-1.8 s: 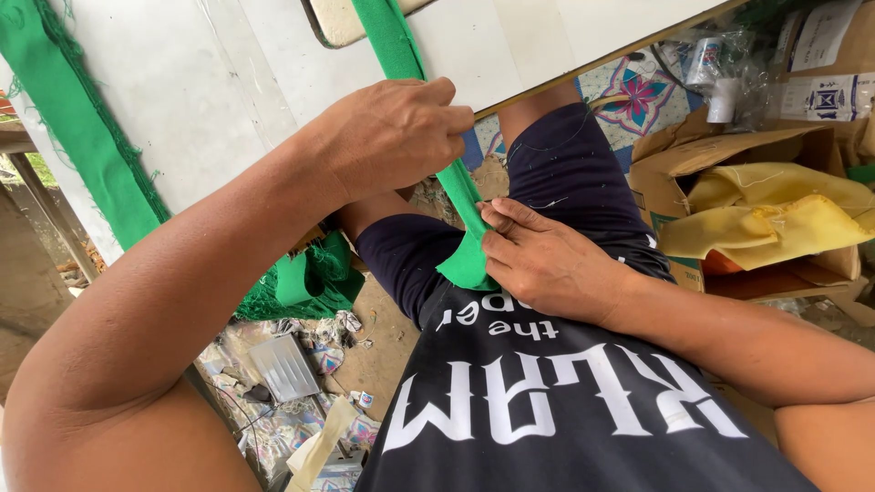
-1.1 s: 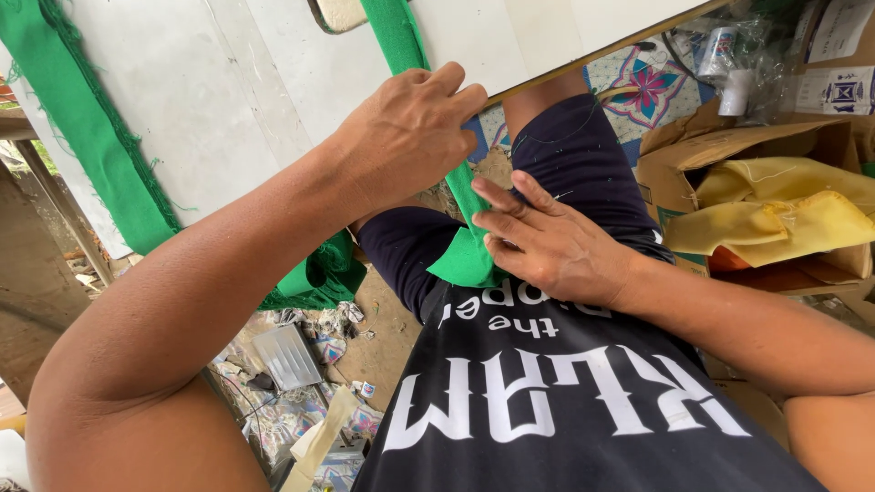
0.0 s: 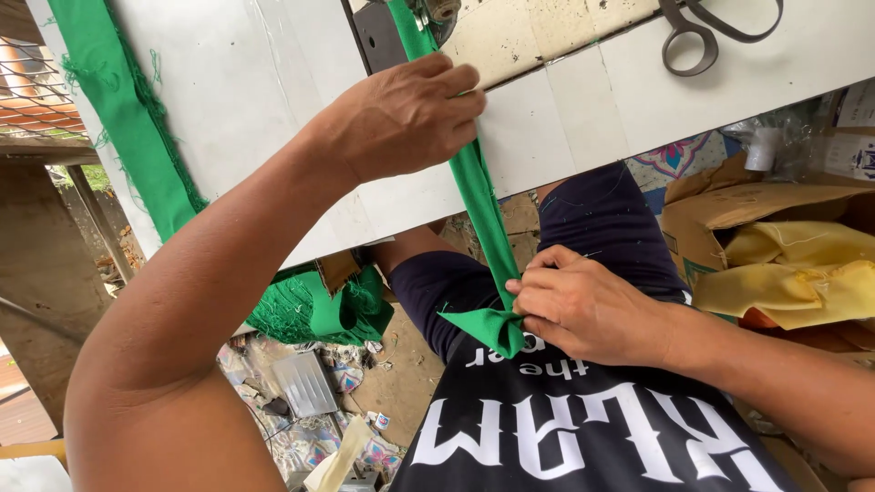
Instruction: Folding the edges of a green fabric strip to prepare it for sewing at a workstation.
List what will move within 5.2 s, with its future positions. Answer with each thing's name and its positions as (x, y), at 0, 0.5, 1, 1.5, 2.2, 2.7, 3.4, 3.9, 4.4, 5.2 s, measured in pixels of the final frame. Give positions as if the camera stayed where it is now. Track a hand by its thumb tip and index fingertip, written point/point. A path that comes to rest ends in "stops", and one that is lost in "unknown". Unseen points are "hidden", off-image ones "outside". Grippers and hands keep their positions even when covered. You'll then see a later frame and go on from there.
narrow folded green fabric strip: (476, 189) (479, 194) (474, 206) (469, 194) (470, 191) (473, 201) (479, 223) (470, 221) (458, 201) (465, 219)
left hand: (464, 112)/(453, 125) (448, 118)/(452, 131) (449, 115)/(447, 133) (455, 134)/(441, 100) (439, 82)/(447, 81) (438, 72)/(429, 103) (459, 152)/(444, 116) (460, 157)/(449, 121) (454, 123)/(436, 85) (479, 177)/(458, 145)
right hand: (519, 319)/(526, 318) (524, 318)/(548, 331) (512, 331)/(530, 342) (508, 325)/(512, 324) (510, 317)/(522, 326) (511, 319)/(520, 328) (519, 329)/(516, 327) (502, 323)/(500, 320) (488, 292)/(483, 291) (493, 293)/(482, 288)

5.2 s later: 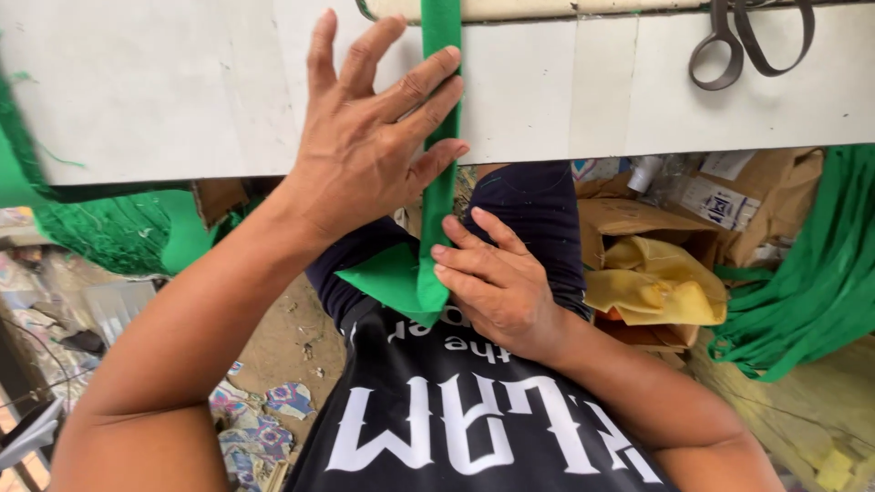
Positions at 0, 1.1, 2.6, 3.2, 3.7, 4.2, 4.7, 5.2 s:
narrow folded green fabric strip: (439, 184) (442, 112) (397, 90) (408, 62) (419, 33) (437, 47) (437, 38) (429, 47)
right hand: (450, 280)/(439, 271) (455, 170)/(445, 168) (449, 55)/(443, 42) unknown

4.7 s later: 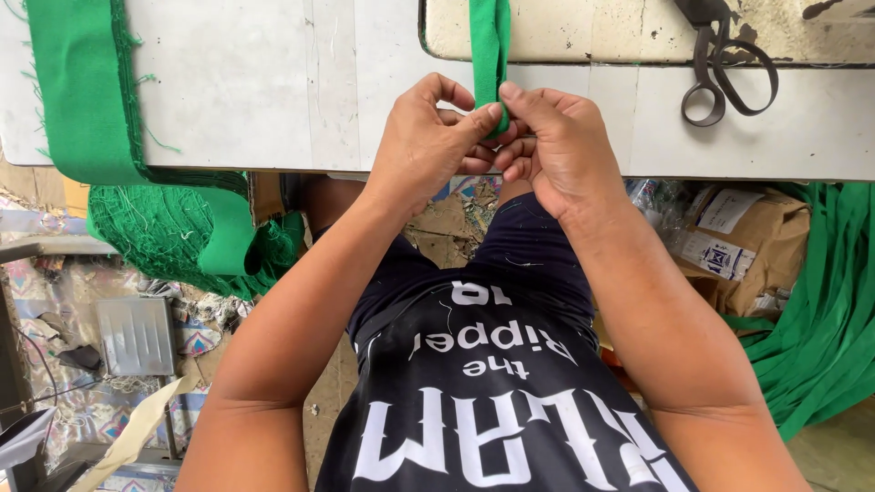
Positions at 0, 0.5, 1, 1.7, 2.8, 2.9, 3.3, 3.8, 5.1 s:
narrow folded green fabric strip: (489, 61) (480, 72) (481, 54) (482, 59) (481, 85) (482, 84) (486, 69) (497, 45) (490, 58)
left hand: (497, 106)/(470, 113) (464, 107)/(443, 133) (449, 130)/(461, 130) (459, 124)/(465, 131) (461, 8)/(456, 34) (458, 3)/(456, 30) (494, 16)/(490, 29) (493, 59)/(486, 31) (485, 67)/(491, 44)
right hand: (503, 88)/(506, 120) (495, 116)/(507, 146) (479, 116)/(489, 141) (484, 121)/(476, 137) (491, 115)/(498, 127) (489, 124)/(493, 122) (513, 126)/(507, 132) (506, 111)/(498, 121) (498, 83)/(496, 92)

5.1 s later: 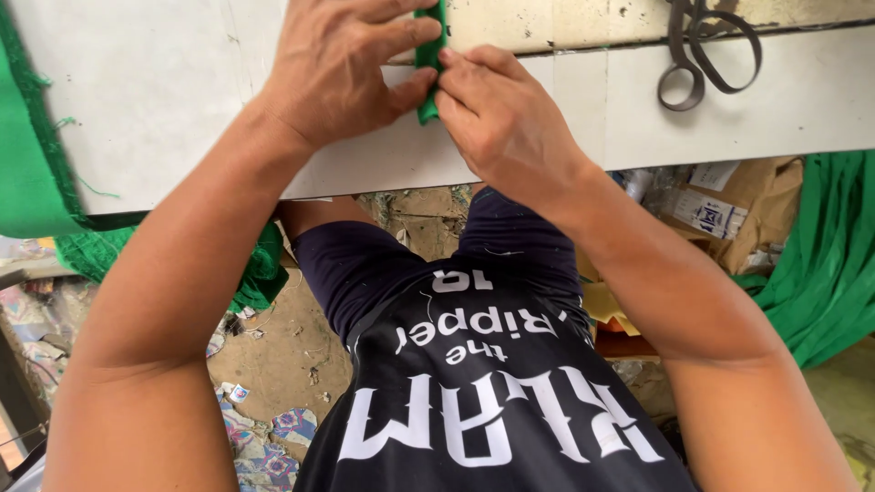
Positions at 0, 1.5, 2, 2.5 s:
narrow folded green fabric strip: (429, 57) (426, 18) outside outside
right hand: (442, 86)/(441, 95) (431, 68)/(435, 38) (424, 26)/outside (454, 6)/(475, 26)

